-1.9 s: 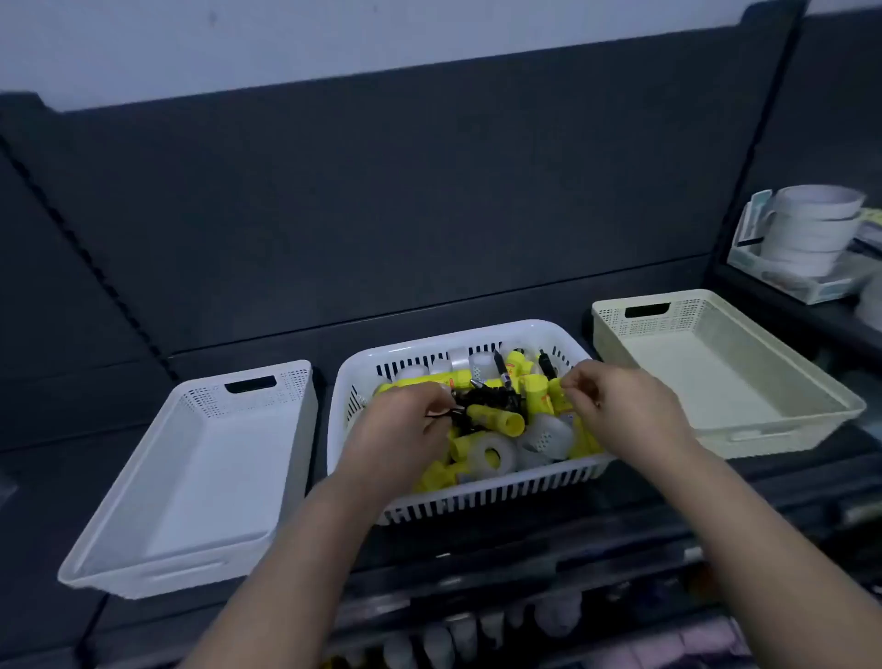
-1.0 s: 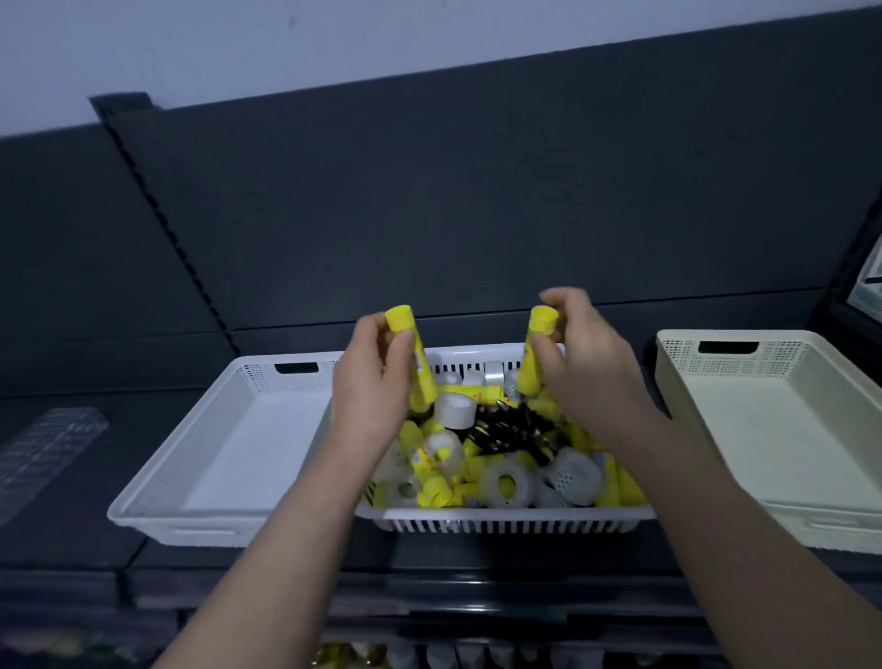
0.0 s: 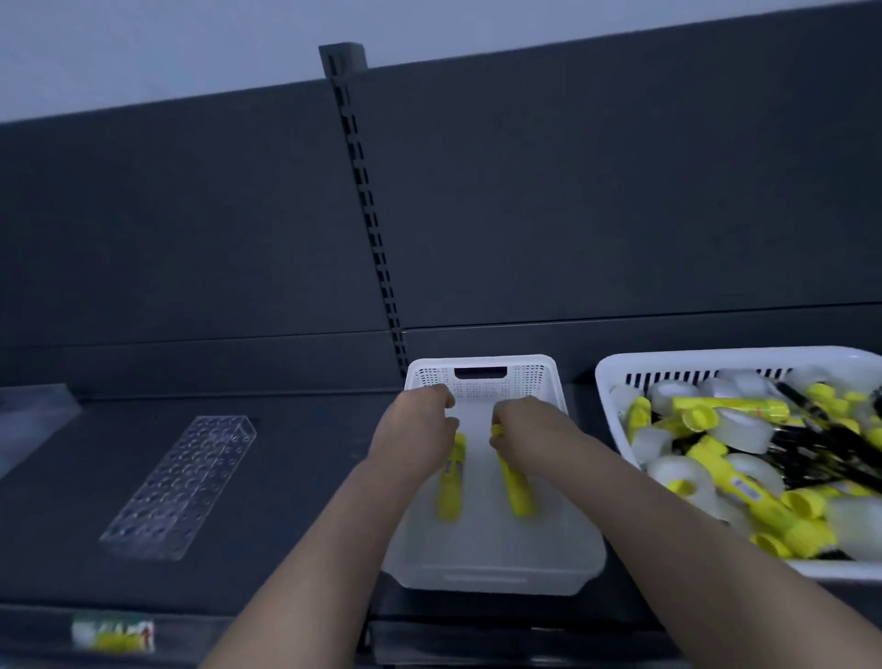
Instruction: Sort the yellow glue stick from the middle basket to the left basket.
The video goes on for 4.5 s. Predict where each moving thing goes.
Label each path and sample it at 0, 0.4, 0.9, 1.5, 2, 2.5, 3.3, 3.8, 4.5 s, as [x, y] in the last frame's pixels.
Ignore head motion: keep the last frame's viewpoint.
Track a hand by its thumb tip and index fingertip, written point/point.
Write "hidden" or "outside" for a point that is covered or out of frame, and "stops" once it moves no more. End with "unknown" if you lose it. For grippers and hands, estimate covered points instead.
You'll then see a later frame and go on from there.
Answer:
yellow glue stick: [452, 477] [439, 476] [422, 474] stops
yellow glue stick: hidden hidden hidden [637, 373] [484, 384] [455, 454] [443, 471] stops
yellow glue stick: hidden hidden hidden [731, 415] [648, 393] [523, 490] [549, 494] stops
clear tape roll: hidden hidden hidden hidden hidden hidden hidden [694, 481] [788, 368]
clear tape roll: hidden hidden hidden hidden hidden [744, 432] [757, 435] [766, 436] outside
left hand: [448, 411]/[447, 392] [522, 399]/[526, 388] [766, 482]/[791, 457] [656, 383]/[631, 369] [491, 397]/[480, 409] [461, 449]/[439, 434] [587, 414]/[596, 406] [723, 506]/[689, 481] [806, 376]/[796, 375]
right hand: [494, 429]/[498, 420] [630, 411]/[613, 407] [867, 438]/[837, 424] [721, 411]/[700, 378] [640, 354]/[624, 331] [518, 419]/[502, 421] [728, 410]/[695, 400] [828, 434]/[786, 422] outside

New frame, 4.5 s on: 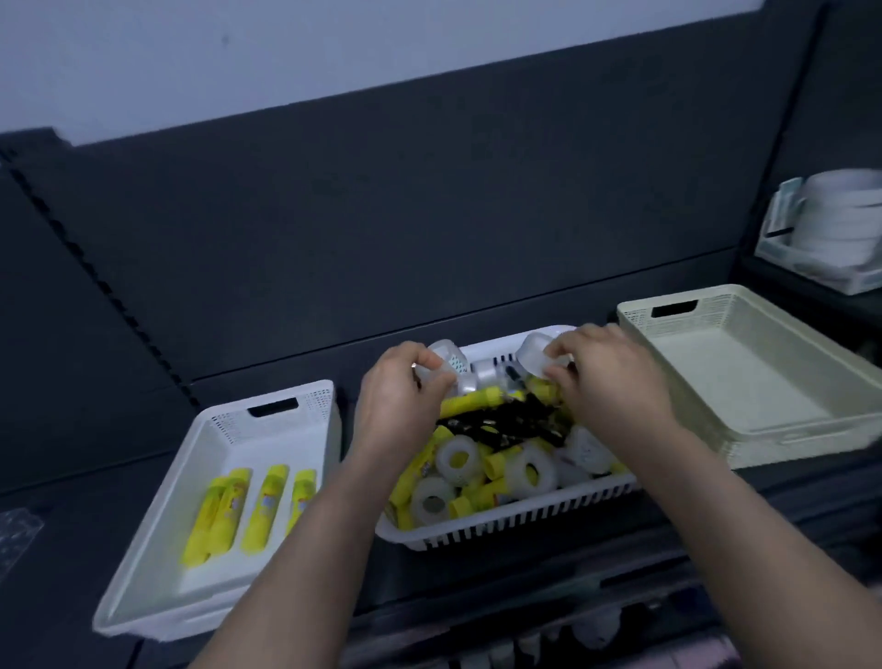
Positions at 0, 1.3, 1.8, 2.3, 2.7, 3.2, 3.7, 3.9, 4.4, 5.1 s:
clear tape roll: [448, 361] hidden [723, 405] [723, 405] hidden hidden hidden hidden hidden hidden
clear tape roll: [539, 355] hidden [776, 415] stops
clear tape roll: [531, 472] [531, 472] [531, 472] [531, 472] [552, 402] [723, 369] hidden hidden hidden hidden
clear tape roll: [590, 448] [590, 448] [590, 448] [579, 444] [633, 366] [748, 374] [752, 379] [753, 382] stops
left hand: [451, 367]/[443, 368] [596, 345]/[596, 344] [447, 425]/[454, 426] [536, 436]/[517, 437] [527, 384]/[530, 395] [702, 347]/[706, 356] [670, 335]/[674, 334] [637, 320]/[639, 320] [521, 367]/[523, 363] [491, 359]/[475, 360]
right hand: [550, 360]/[547, 345] [659, 346]/[639, 344] [538, 391]/[540, 397] [577, 439]/[558, 405] [640, 371]/[621, 340] [783, 364]/[748, 347] [776, 330]/[752, 319] [718, 328]/[692, 320] [607, 362]/[581, 356] [573, 361]/[554, 355]

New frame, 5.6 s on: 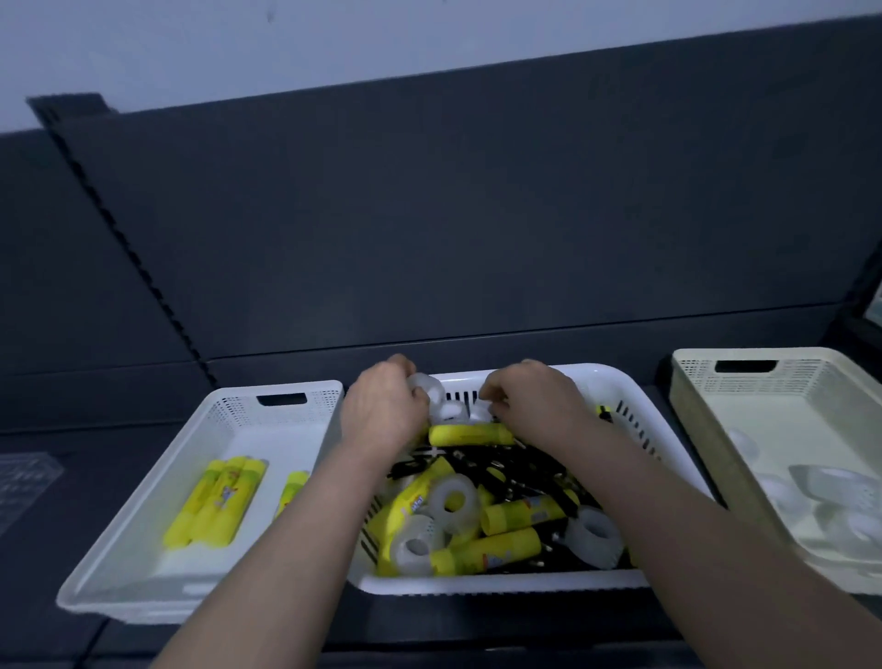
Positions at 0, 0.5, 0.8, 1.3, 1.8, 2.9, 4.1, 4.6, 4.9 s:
clear tape roll: [426, 393] [446, 376] [592, 371] [791, 440] hidden hidden hidden hidden hidden
clear tape roll: [482, 411] [503, 386] [675, 389] [851, 455] hidden hidden hidden hidden hidden
yellow glue stick: [634, 508] [634, 508] [634, 508] [634, 508] [634, 508] [710, 448] [267, 531] [287, 526] hidden
yellow glue stick: hidden hidden [607, 480] hidden hidden [628, 518] [204, 513] [220, 548] hidden
left hand: [411, 382]/[411, 367] [432, 363]/[433, 344] [579, 357]/[578, 335] [775, 415]/[776, 405] [654, 382]/[660, 372] [648, 448]/[625, 443] [206, 465]/[223, 454] [269, 438]/[284, 427] [356, 429]/[375, 421]
right hand: [499, 393]/[476, 385] [509, 387]/[507, 369] [689, 392]/[689, 378] [859, 451]/[835, 430] [770, 429]/[745, 415] [706, 424]/[709, 364] [258, 485]/[277, 456] [335, 444]/[336, 436] [461, 455]/[445, 437]

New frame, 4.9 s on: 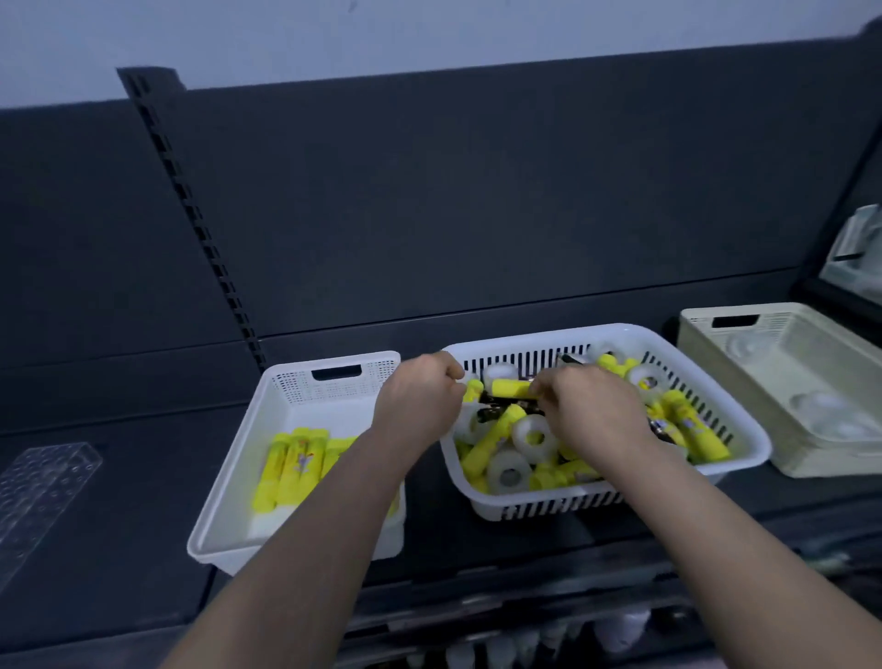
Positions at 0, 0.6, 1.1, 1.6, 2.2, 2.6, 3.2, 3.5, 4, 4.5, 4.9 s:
clear tape roll: [473, 422] [493, 391] [512, 363] [755, 339] [808, 373] hidden hidden hidden hidden hidden hidden
clear tape roll: [535, 437] [537, 429] [563, 387] [802, 368] [845, 380] hidden hidden hidden hidden hidden hidden
yellow glue stick: [513, 389] [513, 389] [513, 389] [513, 389] [513, 389] [513, 389] [542, 390] [539, 377] [501, 349] [361, 386] [323, 436]
yellow glue stick: hidden hidden hidden hidden hidden hidden hidden hidden [565, 382] [456, 368] [356, 420]
left hand: [449, 379]/[460, 372] [474, 416]/[463, 396] [504, 352]/[508, 336] [732, 328]/[736, 317] [775, 357]/[779, 350] [664, 327]/[673, 315] [501, 383]/[518, 366] [521, 376]/[528, 362] [499, 360]/[489, 358] [359, 387]/[342, 403] [311, 420]/[297, 417]
right hand: [549, 391]/[528, 380] [535, 393]/[537, 396] [571, 362]/[558, 349] [840, 356]/[806, 340] [873, 367]/[838, 360] [748, 344]/[719, 344] [617, 360]/[592, 362] [614, 348]/[592, 352] [593, 365]/[581, 370] [442, 354]/[436, 336] [355, 402]/[349, 379]

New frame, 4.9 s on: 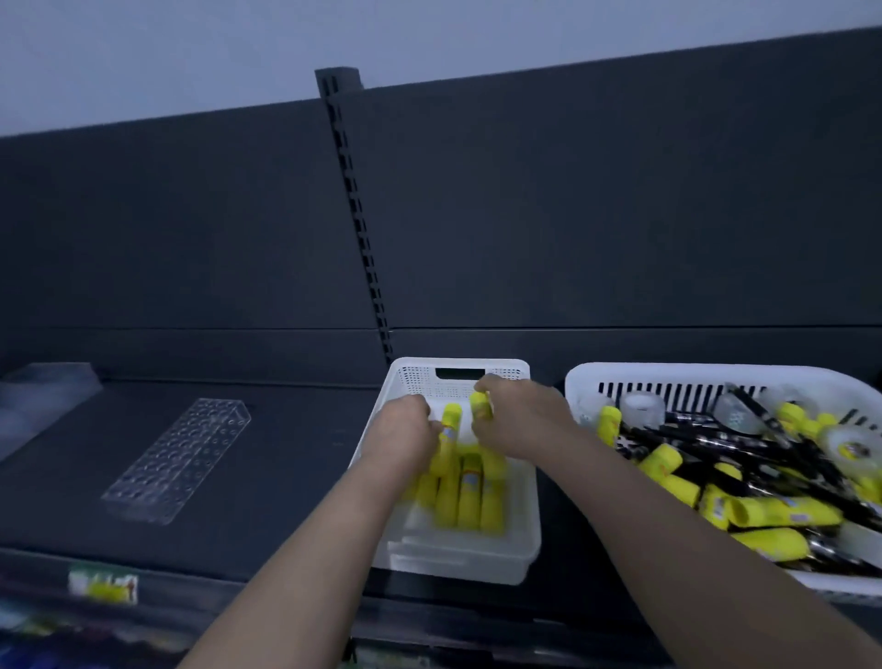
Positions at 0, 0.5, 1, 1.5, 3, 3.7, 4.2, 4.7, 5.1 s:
yellow glue stick: [485, 430] [499, 443] [499, 443] [499, 443] hidden hidden hidden hidden hidden
yellow glue stick: [608, 426] [608, 426] [608, 426] [613, 428] [442, 439] [463, 441] stops
yellow glue stick: hidden hidden [628, 489] [686, 451] [459, 447] hidden hidden hidden hidden
clear tape roll: hidden hidden hidden hidden [592, 414] [612, 397] [625, 385] [671, 381] outside
clear tape roll: [642, 410] [642, 410] [642, 410] [642, 410] [642, 410] [642, 410] [639, 410] [698, 379] outside
left hand: [435, 419]/[421, 413] [485, 379]/[491, 371] [603, 404]/[612, 395] [596, 406]/[607, 392] [427, 413]/[441, 401] [604, 399]/[604, 393] [608, 374]/[589, 360] [651, 366]/[639, 360] outside
right hand: [484, 410]/[479, 385] [549, 391]/[538, 389] [688, 459]/[629, 443] [739, 450]/[714, 420] [451, 428]/[480, 445] [731, 401]/[711, 398] [688, 402]/[653, 392] [729, 371]/[711, 372] outside

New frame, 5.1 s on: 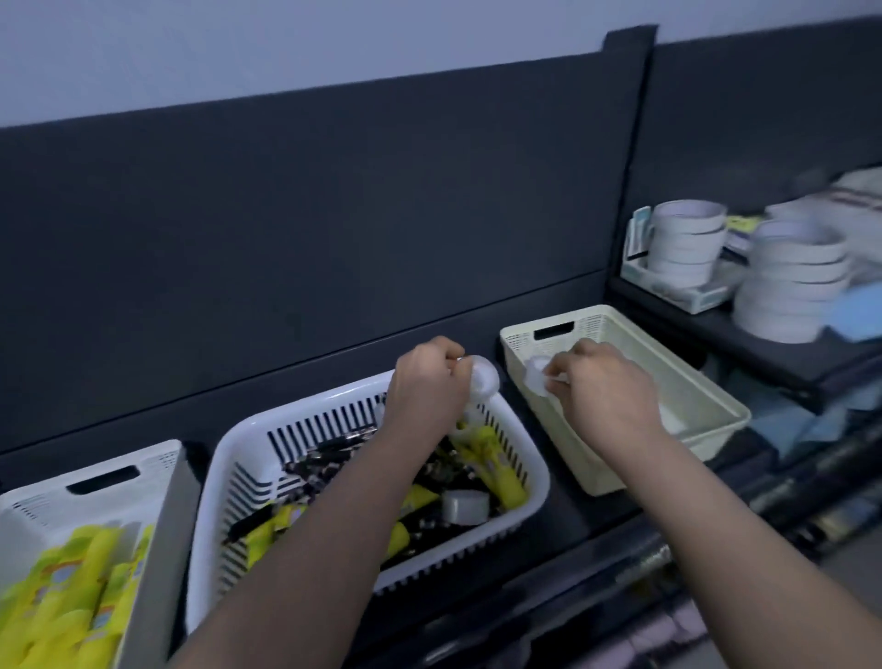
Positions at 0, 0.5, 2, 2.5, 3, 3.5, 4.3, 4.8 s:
clear tape roll: [478, 378] [586, 383] hidden hidden hidden hidden hidden hidden
clear tape roll: [542, 375] [627, 393] hidden hidden hidden hidden hidden hidden
yellow glue stick: [388, 512] [388, 512] [388, 512] [354, 455] [373, 433] [142, 564] [94, 599] hidden
yellow glue stick: hidden hidden [333, 542] [333, 542] [286, 474] outside hidden hidden
left hand: [463, 354]/[463, 351] [563, 360]/[563, 362] [355, 429]/[335, 423] [322, 502]/[308, 509] [303, 453]/[288, 438] [25, 575]/[4, 556] [63, 530]/[91, 507] [290, 561]/[299, 539]
right hand: [553, 372]/[550, 368] [648, 379]/[617, 369] [393, 469]/[392, 467] [354, 468]/[358, 451] [376, 443]/[387, 437] [127, 555]/[126, 506] [126, 525]/[139, 518] [347, 519]/[340, 505]

